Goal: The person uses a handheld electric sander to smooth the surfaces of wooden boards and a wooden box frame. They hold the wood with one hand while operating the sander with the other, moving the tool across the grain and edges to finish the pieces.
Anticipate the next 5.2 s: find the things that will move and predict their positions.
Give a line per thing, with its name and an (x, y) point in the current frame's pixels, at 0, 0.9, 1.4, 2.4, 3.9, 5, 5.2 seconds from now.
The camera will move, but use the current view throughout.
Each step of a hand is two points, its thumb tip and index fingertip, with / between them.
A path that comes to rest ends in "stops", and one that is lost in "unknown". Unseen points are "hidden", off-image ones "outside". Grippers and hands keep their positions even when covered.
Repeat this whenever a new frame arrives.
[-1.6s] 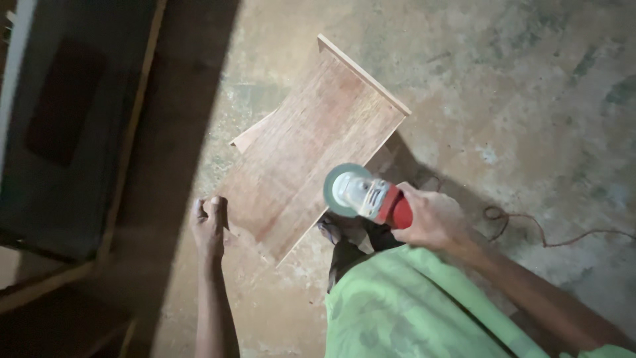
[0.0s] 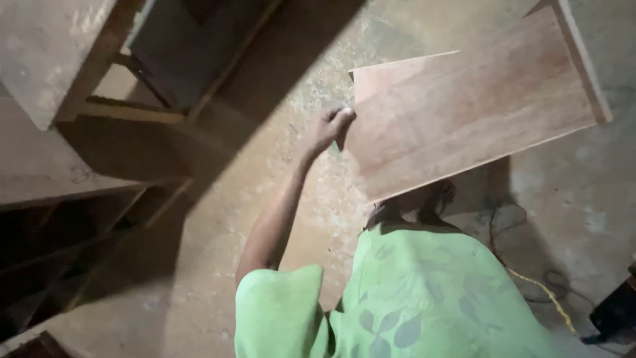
red electric disc sander: (618, 308) outside outside outside outside outside outside
plywood drawer box: (477, 114) (507, 113) (588, 99) (404, 107) (432, 110) (424, 102) (428, 98)
left hand: (347, 111)/(350, 120) (406, 157)/(395, 121) (553, 114)/(532, 104) (311, 99)/(321, 100) (427, 178)/(402, 152) (468, 77)/(457, 76) (505, 72)/(487, 69)
right hand: (607, 249)/(619, 249) (622, 287)/outside (635, 322)/outside (626, 296)/outside outside outside outside

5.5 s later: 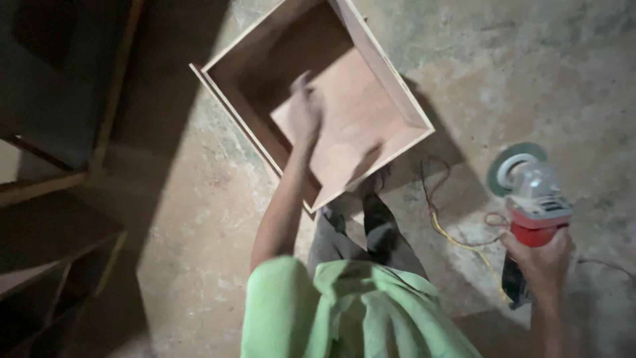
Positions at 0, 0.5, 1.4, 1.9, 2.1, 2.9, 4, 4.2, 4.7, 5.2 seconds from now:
red electric disc sander: (533, 214) (386, 209) (350, 219) (360, 211) (376, 203) (348, 223) (393, 205) (377, 214) (422, 185) (463, 160)
plywood drawer box: (316, 104) (340, 135) (349, 148) (350, 147) (351, 147) (352, 147) (336, 136) (334, 137) (311, 115) (298, 107)
left hand: (314, 95)/(308, 72) (272, 145)/(251, 135) (280, 146)/(277, 142) (278, 145)/(275, 142) (276, 147)/(267, 142) (277, 145)/(274, 143) (266, 150)/(250, 146) (267, 151)/(248, 148) (262, 154)/(242, 151) (261, 156)/(240, 150)
right hand: (502, 229)/(524, 210) (385, 228)/(398, 203) (358, 234)/(357, 210) (366, 229)/(370, 205) (381, 224)/(389, 200) (359, 240)/(358, 214) (398, 225)/(407, 202) (387, 230)/(393, 208) (423, 204)/(438, 183) (463, 185)/(482, 166)

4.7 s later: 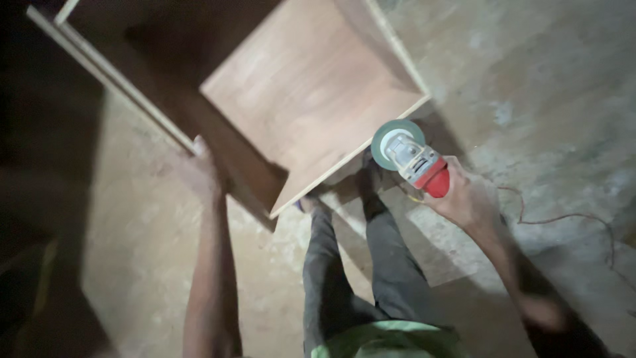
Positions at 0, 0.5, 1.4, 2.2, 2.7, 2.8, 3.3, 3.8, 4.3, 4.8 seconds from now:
red electric disc sander: (419, 166) (470, 129) (415, 159) (345, 217) (323, 224) (321, 225) (347, 205) (457, 161) (526, 199) (445, 188)
plywood drawer box: (263, 80) (244, 68) (249, 69) (310, 119) (313, 128) (313, 127) (312, 126) (297, 101) (288, 108) (300, 104)
left hand: (199, 139)/(169, 137) (198, 141)/(166, 136) (191, 138)/(165, 138) (207, 125)/(181, 122) (209, 121)/(188, 122) (209, 120)/(187, 122) (205, 124)/(170, 121) (236, 127)/(191, 114) (355, 187)/(357, 177) (200, 168)/(207, 158)
right hand: (423, 191)/(441, 162) (472, 162)/(495, 135) (393, 177)/(400, 169) (334, 234)/(351, 212) (317, 234)/(333, 216) (314, 234)/(331, 216) (342, 215)/(359, 200) (434, 176)/(469, 159) (491, 202)/(523, 194) (430, 214)/(453, 196)

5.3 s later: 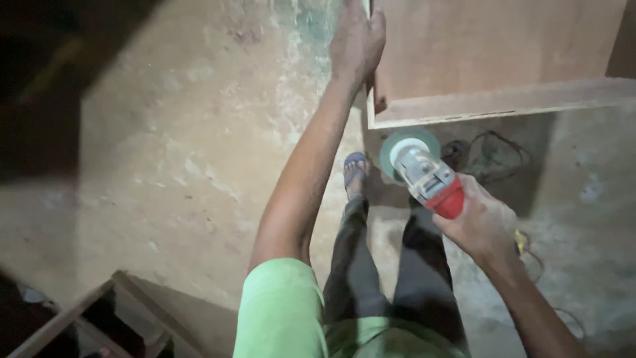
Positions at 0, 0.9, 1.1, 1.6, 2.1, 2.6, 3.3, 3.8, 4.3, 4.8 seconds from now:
red electric disc sander: (427, 179) (466, 171) (509, 171) (611, 168) outside (594, 171) (501, 161) (367, 173) (419, 212) (616, 266)
plywood drawer box: (492, 50) (523, 46) (512, 47) (449, 3) outside outside (457, 7) (447, 72) (490, 62) (473, 2)
left hand: (377, 16)/outside (369, 26)/outside (363, 27)/outside (338, 36)/(315, 7) (329, 34)/outside (331, 29)/outside (359, 25)/outside (377, 15)/outside (404, 12)/outside (495, 122)/(491, 117)
right hand: (433, 214)/(454, 178) (469, 203)/(495, 176) (506, 202)/(537, 174) (608, 202)/outside outside (558, 174)/(563, 170) (471, 164)/(488, 158) (342, 186)/(357, 173) (392, 223)/(416, 211) (571, 263)/(602, 259)

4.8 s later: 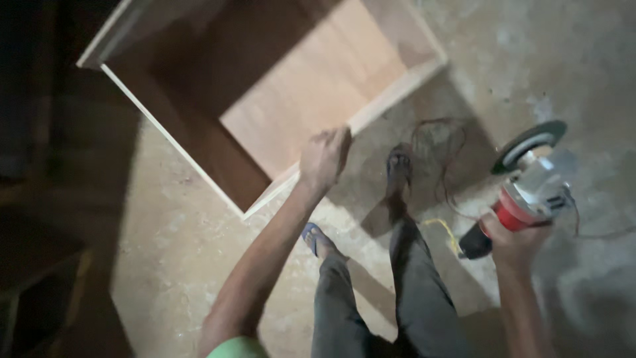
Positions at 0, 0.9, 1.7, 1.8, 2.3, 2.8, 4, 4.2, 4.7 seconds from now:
red electric disc sander: (522, 194) (321, 243) (313, 231) (323, 219) (358, 161) (360, 131) (394, 115) (391, 106) (391, 96)
plywood drawer box: (263, 85) (289, 136) (280, 131) (279, 134) (222, 136) (204, 124) (226, 117) stops
left hand: (349, 141)/(344, 139) (187, 178)/(168, 181) (186, 191)/(148, 190) (184, 191)/(150, 190) (184, 198)/(180, 196) (177, 201)/(150, 198) (226, 207)/(196, 217) (226, 207)/(199, 212) (223, 207)/(192, 217)
right hand: (487, 213)/(508, 194) (341, 266)/(332, 229) (334, 255)/(328, 217) (340, 246)/(339, 209) (367, 195)/(385, 155) (376, 166)/(384, 126) (384, 150)/(389, 136) (382, 142)/(384, 134) (381, 128)/(383, 110)

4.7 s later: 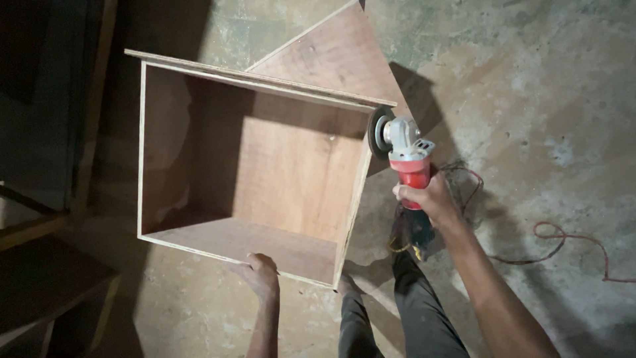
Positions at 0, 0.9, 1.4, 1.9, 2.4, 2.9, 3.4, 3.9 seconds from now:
red electric disc sander: (408, 161) (374, 281) (360, 340) (456, 316) (615, 310) (577, 208) hidden hidden
plywood drawer box: (255, 169) (258, 172) (250, 180) (232, 148) stops
left hand: (249, 251)/(221, 261) (255, 242)/(228, 250) (251, 238)/(221, 242) outside/(393, 340) (491, 348)/(513, 317) (541, 249)/(524, 222) unknown
right hand: (399, 190)/(401, 172) (365, 306)/(371, 286) outside/(361, 343) (431, 336)/(439, 320) (587, 321)/(588, 293) (579, 227)/(573, 218) (496, 258)/(490, 252) (518, 256)/(513, 241)

